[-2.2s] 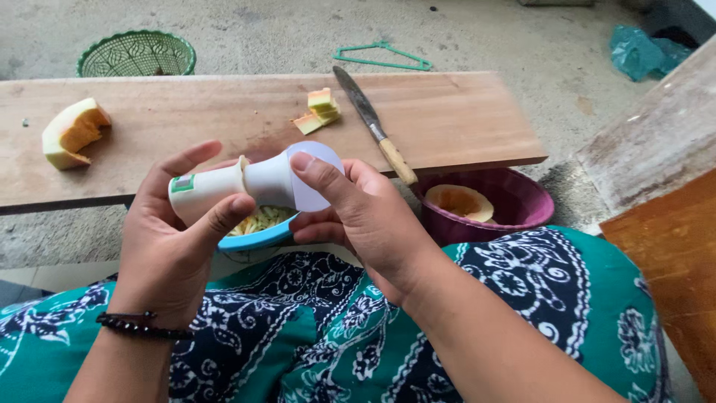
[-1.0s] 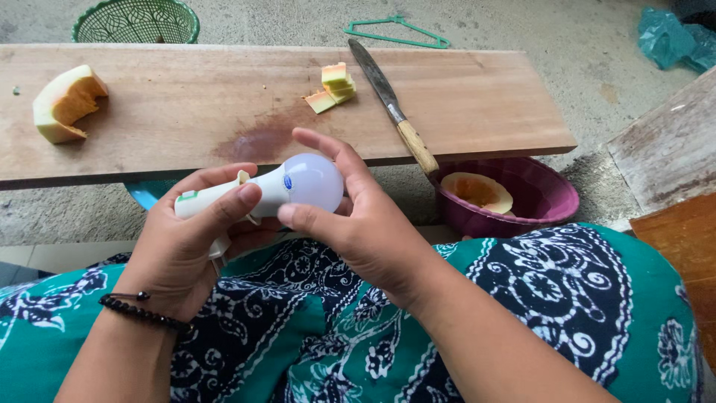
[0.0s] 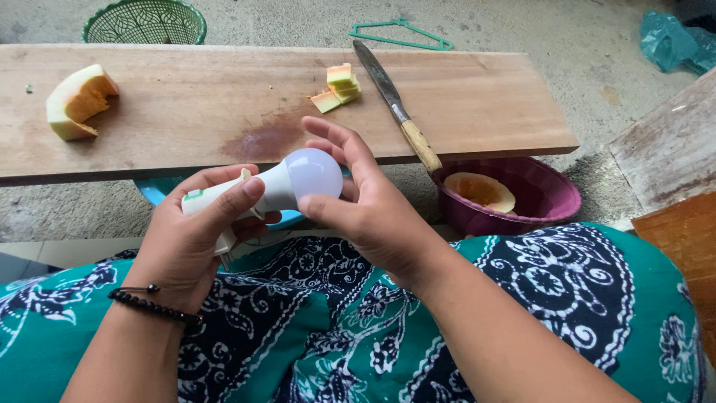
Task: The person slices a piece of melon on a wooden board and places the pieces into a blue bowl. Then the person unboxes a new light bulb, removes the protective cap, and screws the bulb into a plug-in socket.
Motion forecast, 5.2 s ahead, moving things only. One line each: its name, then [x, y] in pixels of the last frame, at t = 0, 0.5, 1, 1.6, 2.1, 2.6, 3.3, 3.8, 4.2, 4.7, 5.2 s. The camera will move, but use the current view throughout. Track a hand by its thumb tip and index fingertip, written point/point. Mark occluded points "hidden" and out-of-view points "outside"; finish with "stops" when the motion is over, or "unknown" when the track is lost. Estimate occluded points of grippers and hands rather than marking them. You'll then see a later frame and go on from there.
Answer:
right hand: [302, 203]/[307, 117] [309, 159]/[305, 164] [308, 194]/[307, 130] [305, 169]/[306, 149] [301, 179]/[303, 124] [311, 165]/[311, 146] [313, 158]/[309, 167] [312, 192]/[305, 139] [317, 150]/[317, 149] [310, 197]/[308, 132] [311, 156]/[309, 152]

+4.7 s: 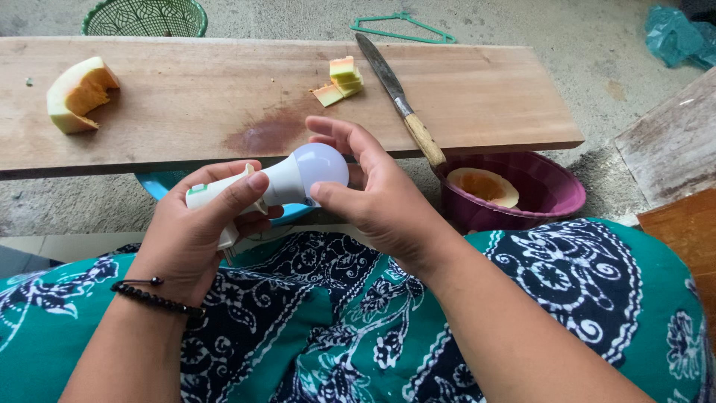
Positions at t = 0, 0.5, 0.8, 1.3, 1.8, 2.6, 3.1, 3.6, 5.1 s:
small white light bulb: [302, 176] [302, 177] [304, 179] [302, 177] [307, 176] [309, 175] [307, 178] [310, 178] [240, 141]
white plug-in bulb socket: [218, 194] [219, 194] [220, 194] [218, 194] [220, 193] [220, 192] [219, 193] [219, 193] [126, 175]
left hand: [256, 181]/[257, 170] [257, 181]/[259, 172] [257, 181]/[259, 172] [257, 181]/[259, 172] [257, 179]/[259, 170] [256, 180]/[259, 169] [257, 180]/[259, 172] [255, 180]/[258, 170] [111, 159]/[124, 143]
right hand: [314, 193]/[311, 126] [315, 151]/[312, 147] [308, 185]/[306, 128] [311, 151]/[319, 125] [309, 196]/[307, 116] [309, 186]/[309, 117] [324, 152]/[320, 156] [319, 209]/[305, 123] [234, 182]/[240, 111]

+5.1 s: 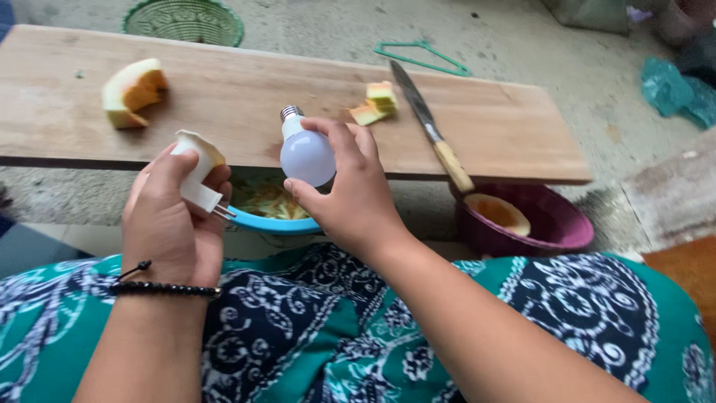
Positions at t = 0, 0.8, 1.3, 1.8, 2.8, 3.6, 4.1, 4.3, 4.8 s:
small white light bulb: [304, 150] [262, 114] [204, 96] stops
white plug-in bulb socket: [200, 171] [187, 161] [193, 166] [216, 161] [343, 127] [324, 130] stops
left hand: [183, 155]/[189, 140] [157, 136]/[174, 139] [167, 144]/[181, 148] [165, 150]/[195, 130] [218, 171]/[225, 156] [18, 187]/outside outside outside outside
right hand: [291, 187]/[306, 123] [248, 145]/[259, 78] [235, 155]/[264, 65] [184, 182]/[225, 130] [361, 128]/[356, 128] [111, 131]/[130, 82] outside outside outside

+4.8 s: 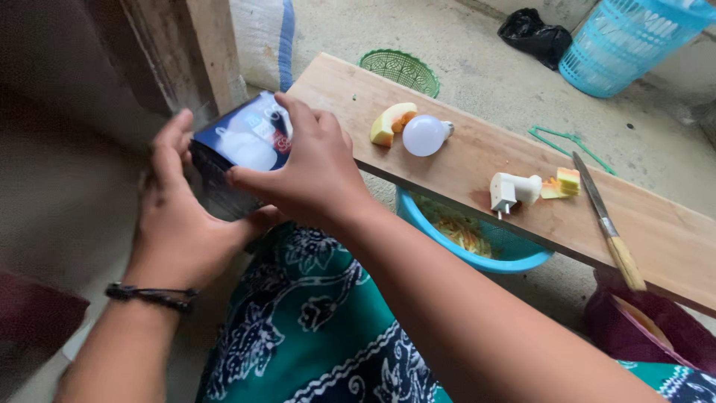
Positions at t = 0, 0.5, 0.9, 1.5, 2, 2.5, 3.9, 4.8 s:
blue light bulb box: [241, 159] [365, 189] [516, 234] [649, 329] [667, 324] [657, 323] [643, 325] [655, 327]
left hand: [276, 218]/[179, 116] [345, 110]/[319, 83] [553, 153]/[482, 126] [656, 289]/[576, 179] [634, 334]/[611, 187] [643, 340]/[628, 195] [657, 344]/[648, 240] [627, 329]/[645, 236]
right hand: [235, 180]/[286, 90] [352, 213]/[378, 105] [523, 244]/[518, 141] outside/[627, 216] [671, 253]/[610, 211] [640, 246]/[595, 225] outside/[651, 228] [665, 257]/[640, 230]

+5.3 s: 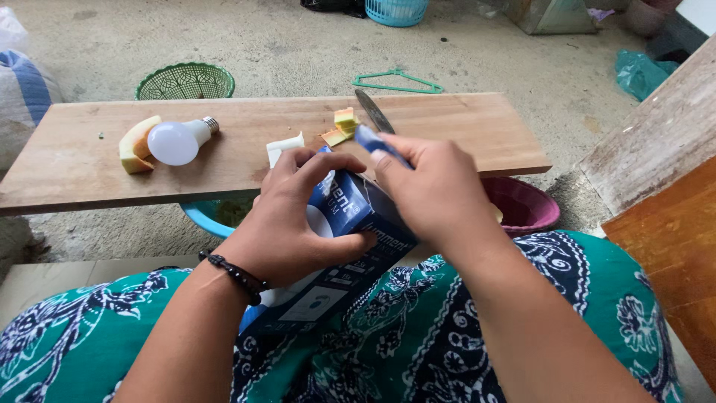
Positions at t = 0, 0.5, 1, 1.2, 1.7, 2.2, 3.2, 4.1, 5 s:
large white light bulb: hidden hidden hidden hidden hidden hidden [312, 178] [362, 203] [396, 148]
left hand: [364, 248]/[358, 166] [365, 251]/[367, 136] [357, 246]/[354, 137] [354, 240]/[347, 130] [351, 241]/[343, 129] [323, 237]/[297, 130] [337, 241]/[287, 127] [364, 268]/[332, 134] [361, 259]/[325, 133]
right hand: [381, 158]/[377, 141] [396, 150]/[390, 138] [369, 155]/[360, 136] [351, 149]/[348, 119] [382, 124]/[364, 130] [431, 158]/[420, 147] [385, 123]/[356, 151] [362, 232]/[372, 158] [434, 139]/[434, 89]

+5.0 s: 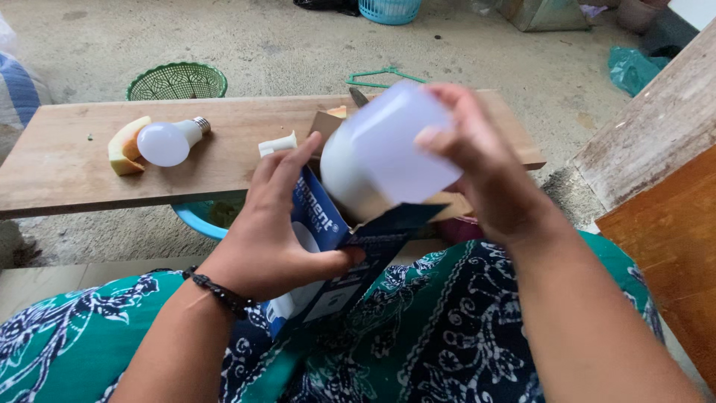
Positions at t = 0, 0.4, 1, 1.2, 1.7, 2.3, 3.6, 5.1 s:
blue light bulb box: [333, 252] [316, 236] [264, 201] [207, 153] outside outside outside outside
large white light bulb: [386, 151] [393, 107] [415, 37] [377, 39] [152, 113] [13, 167] [54, 160] [270, 215]
left hand: [352, 264]/[315, 136] [327, 230]/[272, 117] [203, 153]/[141, 103] [73, 114]/[77, 121] outside outside outside [226, 141]/[268, 148]
right hand: [423, 142]/[424, 91] [480, 75]/[425, 79] [509, 58]/[404, 63] [460, 66]/[372, 75] [239, 99]/[186, 114] [86, 138]/[86, 160] [126, 127]/[114, 146] [343, 165]/[324, 162]

